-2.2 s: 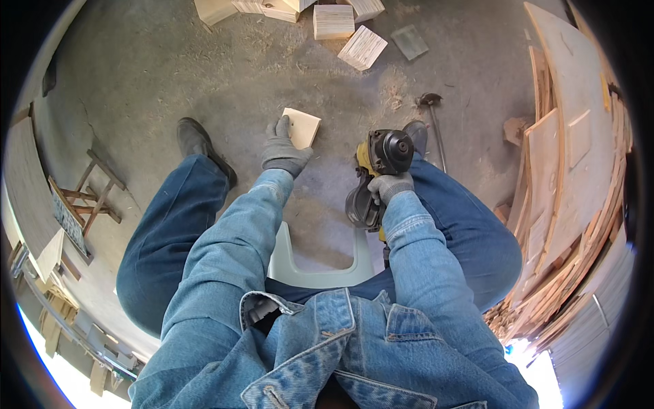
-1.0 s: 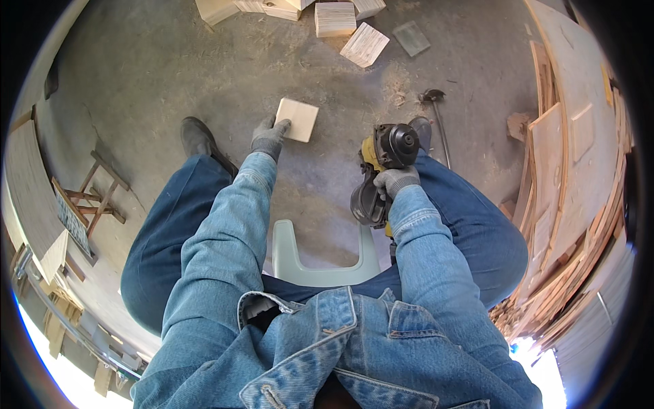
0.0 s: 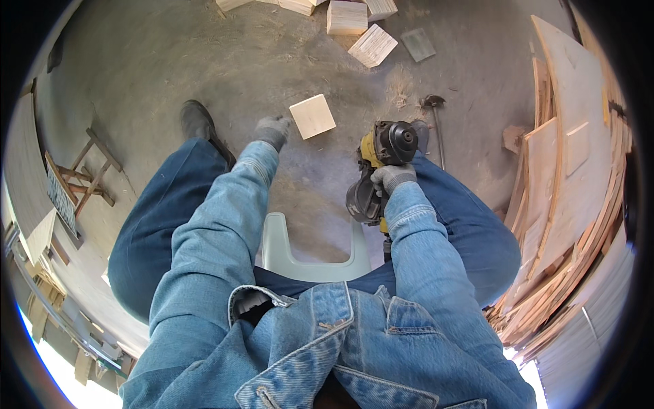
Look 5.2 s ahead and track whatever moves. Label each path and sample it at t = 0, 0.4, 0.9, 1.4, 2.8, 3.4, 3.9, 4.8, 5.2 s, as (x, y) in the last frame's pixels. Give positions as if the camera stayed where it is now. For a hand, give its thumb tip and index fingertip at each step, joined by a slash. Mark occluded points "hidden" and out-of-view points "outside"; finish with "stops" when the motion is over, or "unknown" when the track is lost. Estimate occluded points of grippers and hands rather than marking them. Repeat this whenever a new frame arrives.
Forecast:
yellow and black coil nail gun: (381, 162) (381, 157) (386, 157) (347, 146) (387, 161) (378, 154) (390, 163) (389, 157) (386, 151)
plywood block: (313, 117) (313, 117) (313, 117) (313, 117) (313, 117) (313, 117) (319, 119) (280, 42) (105, 41)
left hand: (286, 121)/(283, 117) (235, 37)/(237, 32) (158, 94)/(140, 51) (159, 108)/(141, 60) (209, 98)/(195, 48) (244, 125)/(241, 94) (319, 144)/(302, 98) (226, 60)/(267, 45) (35, 134)/(92, 44)
right hand: (374, 177)/(376, 177) (369, 172)/(372, 172) (370, 172)/(377, 170) (341, 170)/(346, 170) (373, 175)/(377, 175) (369, 173)/(371, 177) (376, 180)/(378, 181) (377, 171)/(379, 170) (373, 165)/(375, 162)

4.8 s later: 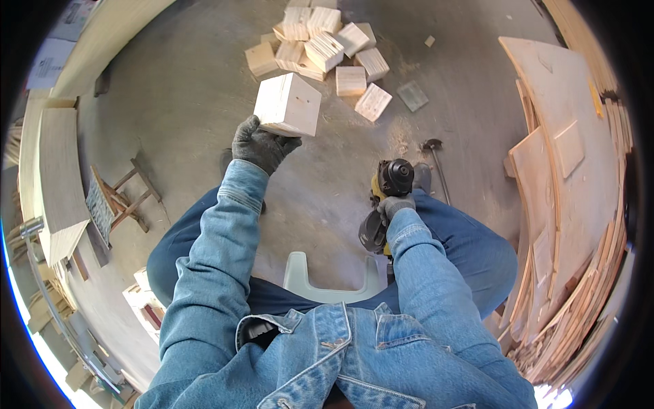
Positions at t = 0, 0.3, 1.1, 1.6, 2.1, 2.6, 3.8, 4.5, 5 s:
yellow and black coil nail gun: (388, 194) (386, 190) (391, 187) (389, 191) (389, 189) (387, 193) (377, 194) (377, 207) (382, 200)
plywood block: (287, 104) (173, 92) (184, 287) (189, 292) (189, 292) (189, 292) hidden hidden hidden
plywood block: (373, 102) (373, 102) (373, 102) (373, 102) (373, 102) (373, 102) (373, 102) (378, 104) (361, 112)
plywood block: hidden hidden (229, 293) (238, 291) (219, 271) (211, 272) hidden hidden hidden
left hand: (250, 117)/(278, 107) (121, 131)/(164, 90) (179, 303)/(176, 297) (250, 301)/(224, 291) (230, 283)/(203, 277) (242, 279)/(228, 269) (325, 109)/(312, 73) (378, 121)/(361, 91) (356, 120)/(340, 97)
right hand: (379, 208)/(381, 207) (377, 204)/(378, 202) (385, 201)/(389, 196) (385, 202)/(388, 199) (383, 205)/(387, 201) (377, 209)/(382, 200) (373, 208)/(369, 207) (369, 215)/(368, 210) (372, 217)/(373, 213)

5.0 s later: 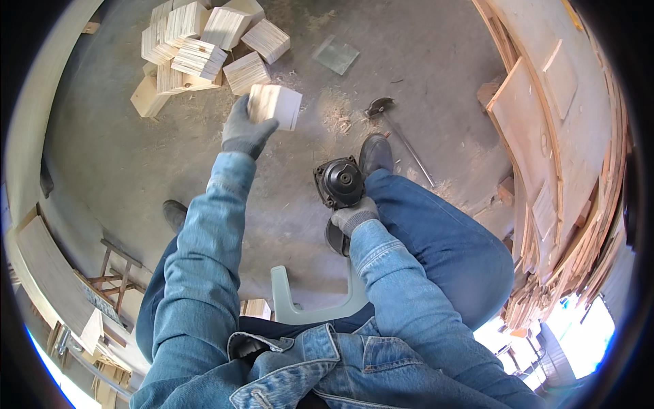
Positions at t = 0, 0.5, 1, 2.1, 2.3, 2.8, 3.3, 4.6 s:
yellow and black coil nail gun: (340, 191) (347, 194) (350, 196) (349, 196) (354, 196) (350, 193) stops
plywood block: (274, 106) (171, 178) (167, 165) (267, 110) (345, 95) (154, 166) (171, 165) (209, 170)
left hand: (271, 121)/(245, 98) (183, 183)/(154, 188) (179, 169)/(146, 173) (292, 119)/(251, 105) (352, 115)/(320, 87) (167, 169)/(141, 170) (184, 169)/(158, 171) (225, 171)/(197, 171)
right hand: (334, 217)/(335, 208) (344, 210)/(339, 209) (344, 218)/(346, 212) (343, 213)/(342, 203) (343, 213)/(344, 204) (344, 216)/(346, 213) (345, 215)/(348, 211) (343, 214)/(341, 210)

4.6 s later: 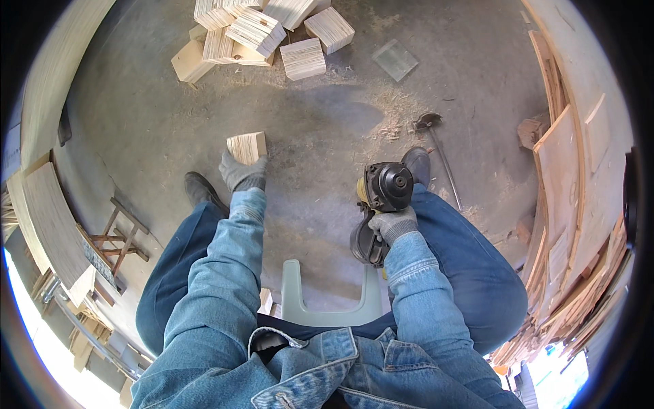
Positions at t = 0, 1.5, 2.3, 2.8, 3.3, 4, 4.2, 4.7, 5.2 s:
yellow and black coil nail gun: (381, 201) (385, 201) (372, 182) (369, 195) (309, 172) (308, 156) (307, 156) (315, 160) (366, 198)
plywood block: (247, 148) (283, 131) (287, 127) stops
left hand: (262, 153)/(232, 147) (277, 135)/(271, 135) (113, 197)/(115, 169) (107, 264)/(77, 238) (101, 271)/(74, 242) (111, 272)/(81, 241) (114, 271)/(83, 240) (111, 266)/(83, 235) (129, 242)/(101, 207)
right hand: (373, 222)/(370, 217) (375, 222)/(377, 220) (366, 205)/(366, 204) (360, 213)/(364, 207) (306, 198)/(313, 192) (304, 181)/(310, 175) (304, 183)/(309, 177) (312, 186)/(319, 182) (357, 217)/(362, 213)

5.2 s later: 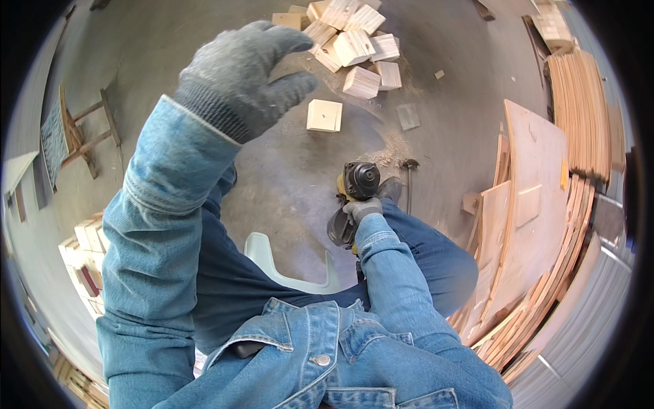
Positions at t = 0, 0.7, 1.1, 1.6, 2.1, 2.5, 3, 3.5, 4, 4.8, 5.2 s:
yellow and black coil nail gun: (356, 194) (351, 196) (353, 201) (356, 201) (357, 199) (358, 197) (360, 193) (356, 188) (354, 188) (346, 160) (333, 151)
plywood block: (324, 116) (324, 116) (324, 117) (325, 117) (320, 133) (306, 124) (307, 132) stops
left hand: (300, 82)/(297, 43) (290, 128)/(292, 99) (309, 134)/(311, 99) (312, 128)/(310, 102) (306, 121)/(304, 137) (285, 121)/(284, 136) (277, 137)/(277, 149) (282, 71)/(279, 82) (241, 79)/(237, 63) (256, 58)/(237, 35) (251, 59)/(234, 32)
right hand: (344, 207)/(347, 206) (341, 205)/(337, 208) (345, 204)/(341, 203) (346, 214)/(348, 210) (347, 214)/(350, 210) (348, 212)/(351, 209) (350, 204)/(353, 203) (345, 200)/(347, 202) (342, 202)/(344, 202) (333, 180)/(341, 179) (326, 167)/(331, 161)

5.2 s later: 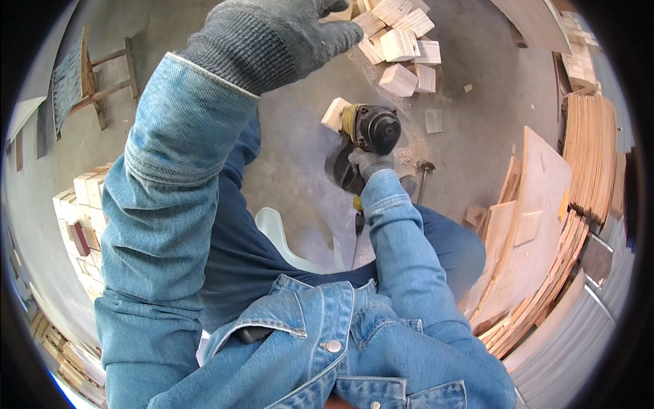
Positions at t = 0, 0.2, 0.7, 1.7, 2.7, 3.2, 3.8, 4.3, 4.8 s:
yellow and black coil nail gun: (364, 141) (364, 134) (378, 179) (361, 190) (365, 192) (378, 187) stops
plywood block: (336, 116) (336, 116) (336, 116) (336, 116) (333, 114) (255, 2) (121, 215) (139, 184) (140, 183)
left hand: (355, 35)/(334, 3) (353, 43)/(333, 9) (367, 53)/(348, 17) (319, 110)/(312, 92) (333, 129)/(327, 93) (245, 18)/outside (130, 223)/(100, 206) (148, 197)/(117, 177) (146, 194)/(120, 186)
right hand: (354, 156)/(360, 151) (358, 153)/(365, 141) (364, 194)/(369, 188) (356, 201)/(350, 197) (356, 206)/(357, 205) (368, 198)/(370, 195) (372, 197)/(376, 192) stops

